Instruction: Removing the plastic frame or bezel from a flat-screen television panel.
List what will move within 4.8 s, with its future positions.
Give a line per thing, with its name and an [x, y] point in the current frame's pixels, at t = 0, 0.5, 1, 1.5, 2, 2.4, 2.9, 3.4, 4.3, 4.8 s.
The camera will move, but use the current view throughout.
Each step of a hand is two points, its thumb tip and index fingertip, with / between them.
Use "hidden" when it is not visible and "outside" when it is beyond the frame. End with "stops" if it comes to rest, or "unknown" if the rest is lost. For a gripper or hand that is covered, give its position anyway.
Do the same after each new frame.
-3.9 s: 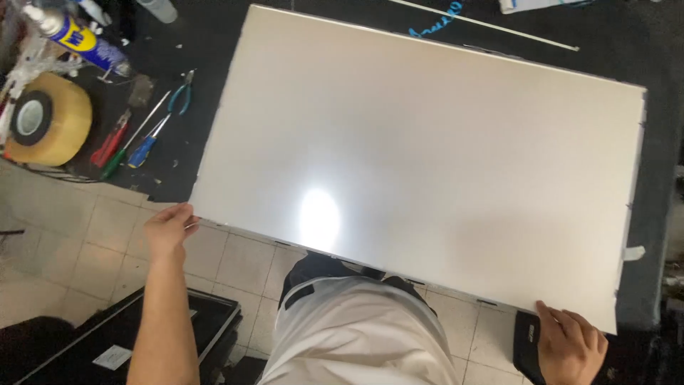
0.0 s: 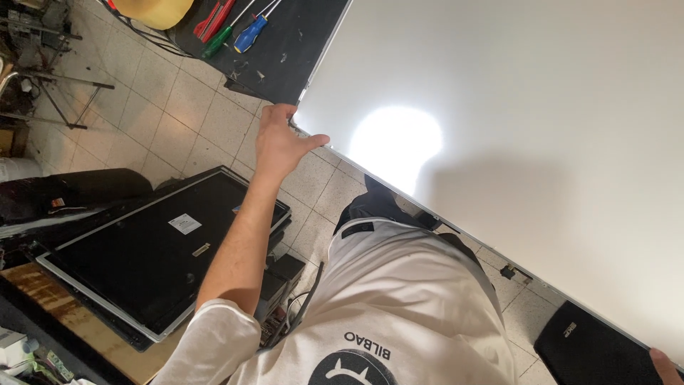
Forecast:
large white diffuser sheet: [524, 123] [526, 124] [519, 136] [533, 171] [551, 185] [516, 169] [524, 169] [519, 153] [571, 156] [578, 164]
left hand: [325, 139]/[294, 113] [326, 143]/[294, 111] [325, 145]/[297, 109] [322, 145]/[309, 132] [321, 143]/[310, 129] [320, 141]/[306, 127] [319, 142]/[297, 121] [319, 144]/[316, 148] [308, 132]/[306, 138] [302, 131]/[300, 131]

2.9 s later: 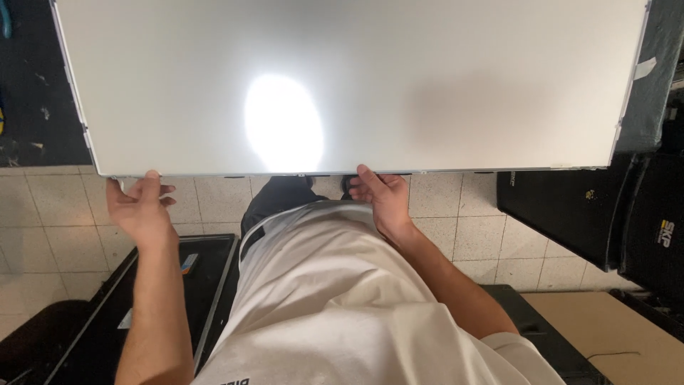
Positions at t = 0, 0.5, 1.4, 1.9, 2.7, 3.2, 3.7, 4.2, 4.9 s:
large white diffuser sheet: [353, 80] [339, 68] [381, 43] [397, 46] [339, 45] [342, 49] [342, 44] [409, 53] [404, 56]
left hand: [153, 173]/[117, 166] [159, 173]/[161, 179] [146, 168]/[150, 174] [141, 170]/[141, 171] [133, 166]/[134, 171] [135, 168]/[140, 169] [132, 165]/[135, 171] [136, 165]/[144, 170] [139, 165]/[142, 168]
right hand: [361, 167]/[355, 178] [363, 167]/[351, 180] [562, 167]/[553, 179] [567, 168]/[553, 177] [553, 176]/[581, 175] [571, 185]/[585, 174] [648, 190]/[597, 172] [642, 191]/[593, 170] [584, 181]/[587, 175]

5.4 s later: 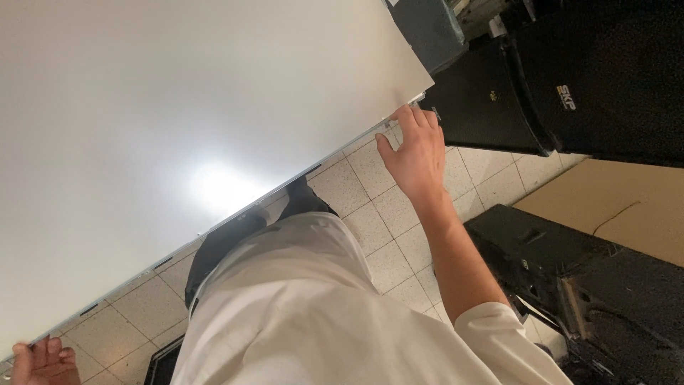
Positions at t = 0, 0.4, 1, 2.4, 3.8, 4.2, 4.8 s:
left hand: [18, 340]/[26, 338] [18, 339]/[27, 340] [21, 342]/[31, 336] [22, 340]/[28, 339] [22, 340]/[29, 340] [20, 342]/[29, 339] [27, 341]/[29, 352]
right hand: [380, 135]/[392, 122] [409, 113]/[412, 101] [456, 100]/[414, 105] [386, 124]/[391, 125] [379, 118]/[387, 125] [380, 118]/[390, 125] [380, 118]/[385, 126]

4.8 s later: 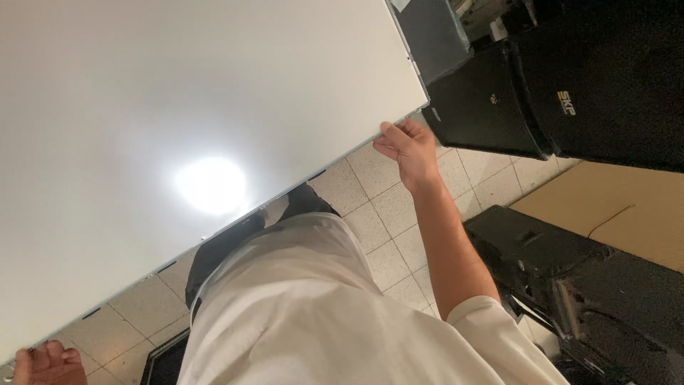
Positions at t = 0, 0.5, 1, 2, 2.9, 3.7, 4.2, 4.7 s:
large white diffuser sheet: [176, 115] [168, 112] [151, 99] [153, 104] [147, 128] [103, 166] [42, 144] [149, 124]
left hand: [23, 345]/[25, 356] [25, 344]/[29, 346] [21, 343]/[28, 332] [26, 341]/[35, 335] [31, 349]/[38, 351] [31, 353]/[52, 338] [35, 343]/[56, 348] [98, 319]/[114, 320]

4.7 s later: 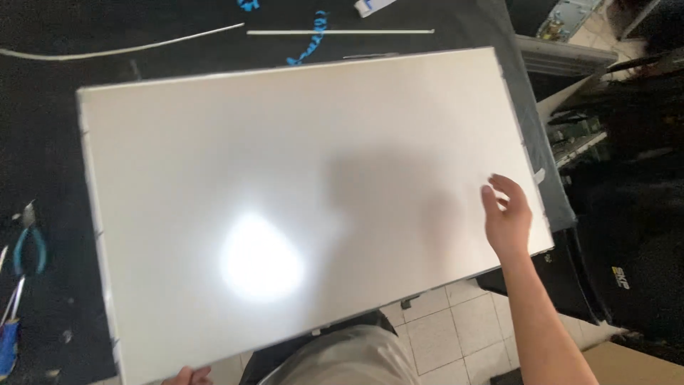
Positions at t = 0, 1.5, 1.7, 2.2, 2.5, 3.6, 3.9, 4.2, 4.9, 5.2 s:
large white diffuser sheet: [310, 198] hidden [344, 195] [260, 194] [243, 200] [290, 194] [353, 205] [340, 211] [359, 219] [348, 220]
right hand: [487, 187]/[491, 176] [486, 56]/[488, 44] [373, 75]/[366, 59] [91, 112]/[79, 92] [82, 106]/[82, 87] unknown

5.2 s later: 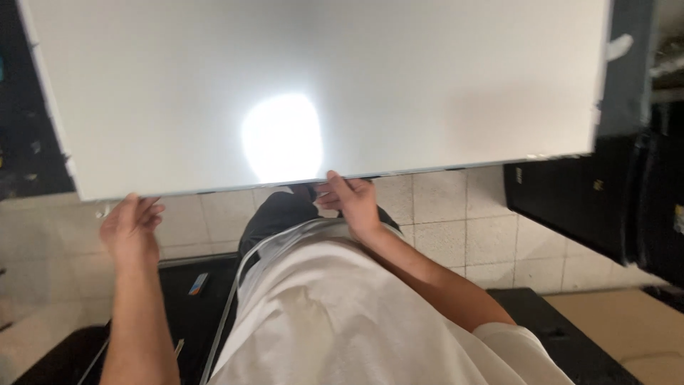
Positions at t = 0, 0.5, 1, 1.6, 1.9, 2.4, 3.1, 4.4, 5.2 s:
large white diffuser sheet: [326, 86] [339, 74] [329, 54] [307, 29] [305, 35] [324, 41] [336, 44] [333, 39] [300, 40]
left hand: [136, 193]/[140, 198] [131, 193]/[145, 190] [130, 192]/[141, 193] [134, 182]/[149, 186] [128, 183]/[150, 190] [136, 187]/[144, 183] [134, 187]/[144, 185] [138, 188]/[144, 186] [144, 187]/[154, 184]
right hand: [330, 174]/[321, 189] [535, 157]/[507, 176] [537, 154]/[527, 175] [537, 157]/[520, 172] [557, 159]/[529, 171] [567, 153]/[571, 164] [573, 157]/[637, 136] [586, 148]/[603, 143] [540, 157]/[538, 172]

